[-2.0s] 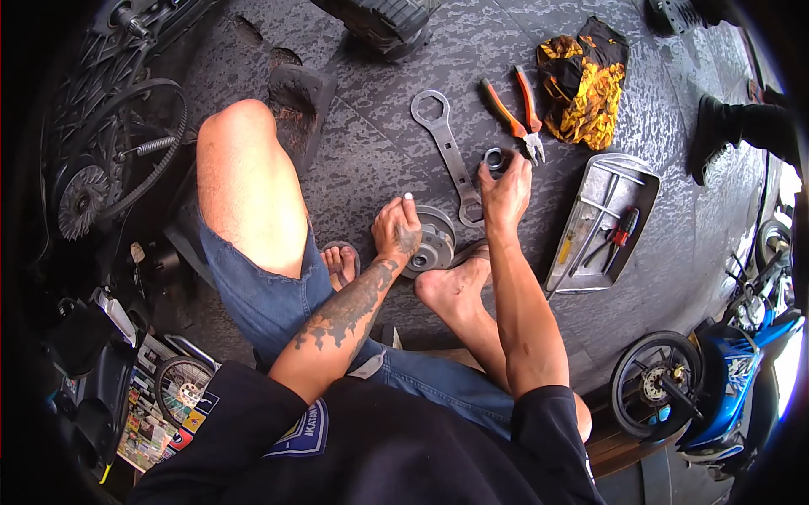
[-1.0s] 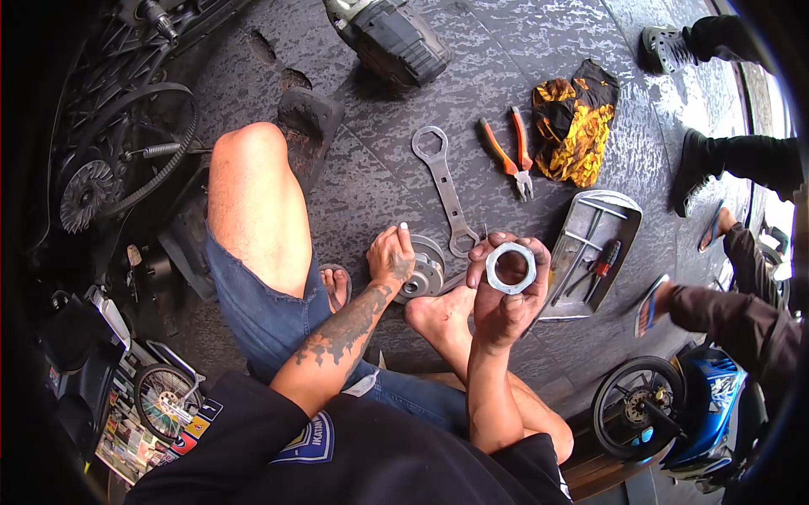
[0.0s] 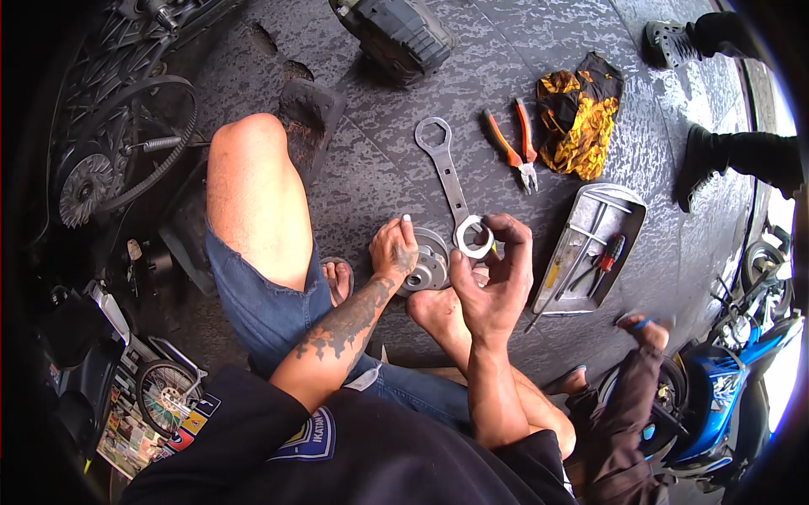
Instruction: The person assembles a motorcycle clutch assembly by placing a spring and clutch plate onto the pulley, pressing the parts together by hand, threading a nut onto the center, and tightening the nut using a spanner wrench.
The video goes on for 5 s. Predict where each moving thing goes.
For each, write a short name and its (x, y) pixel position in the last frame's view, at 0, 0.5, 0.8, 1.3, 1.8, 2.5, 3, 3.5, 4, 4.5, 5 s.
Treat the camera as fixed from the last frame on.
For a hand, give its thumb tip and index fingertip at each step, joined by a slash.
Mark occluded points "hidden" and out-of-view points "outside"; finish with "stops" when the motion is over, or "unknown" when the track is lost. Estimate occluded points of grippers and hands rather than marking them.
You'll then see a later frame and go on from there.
large silver hex nut: (474, 236) (481, 228) (477, 228) (473, 229) (427, 278) (415, 283) stops
right hand: (456, 253)/(492, 219) (463, 244)/(497, 206) (460, 244)/(491, 208) (458, 244)/(489, 212) (420, 287)/(437, 266) (406, 289)/(423, 278) (405, 289)/(422, 277) (405, 286)/(430, 280) (406, 286)/(428, 270) stops

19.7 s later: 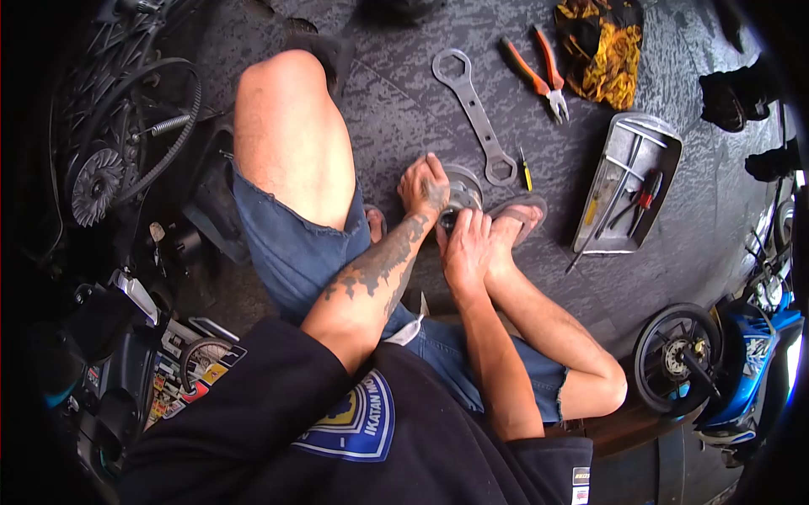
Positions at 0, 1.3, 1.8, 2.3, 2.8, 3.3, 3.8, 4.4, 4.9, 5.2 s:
right hand: (440, 227)/(459, 218) (440, 225)/(463, 224) (438, 222)/(461, 223) (440, 222)/(463, 220) (439, 226)/(463, 222) (437, 221)/(463, 226) (438, 228)/(464, 228) (451, 214)/(474, 222) (468, 228)/(483, 206) (471, 227)/(482, 209)

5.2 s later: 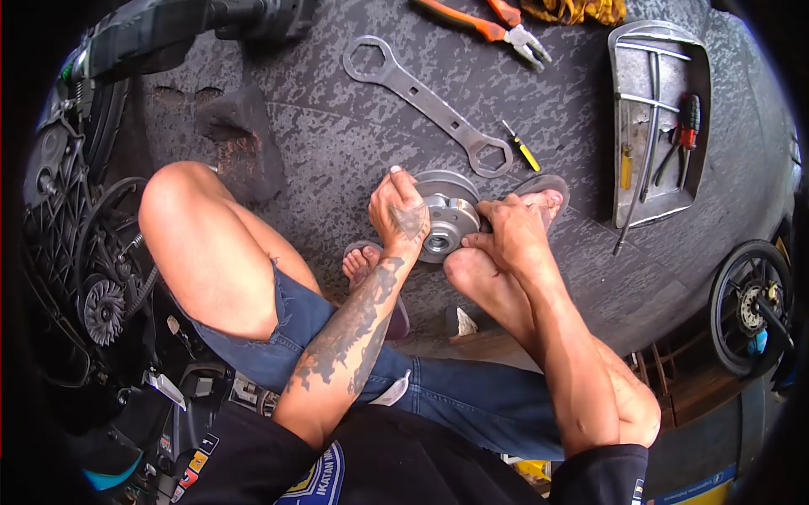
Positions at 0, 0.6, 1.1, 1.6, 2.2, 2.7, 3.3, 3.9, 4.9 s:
large silver hex nut: (437, 241) (437, 241) (442, 239) (443, 237) (447, 234) (448, 233) (451, 230) hidden hidden
left hand: (396, 167)/(413, 187) (396, 166)/(411, 186) (396, 166)/(409, 181) (396, 168)/(410, 183) (394, 168)/(409, 182) (395, 167)/(410, 183) (434, 181)/(418, 183) (404, 183)/(416, 185) (401, 185)/(411, 195)
right hand: (469, 244)/(480, 215) (462, 225)/(480, 213) (436, 255)/(463, 232) (426, 249)/(457, 242) (427, 247)/(464, 242) (428, 248)/(466, 240) (450, 249)/(466, 241) (476, 190)/(473, 196) (459, 191)/(464, 186)

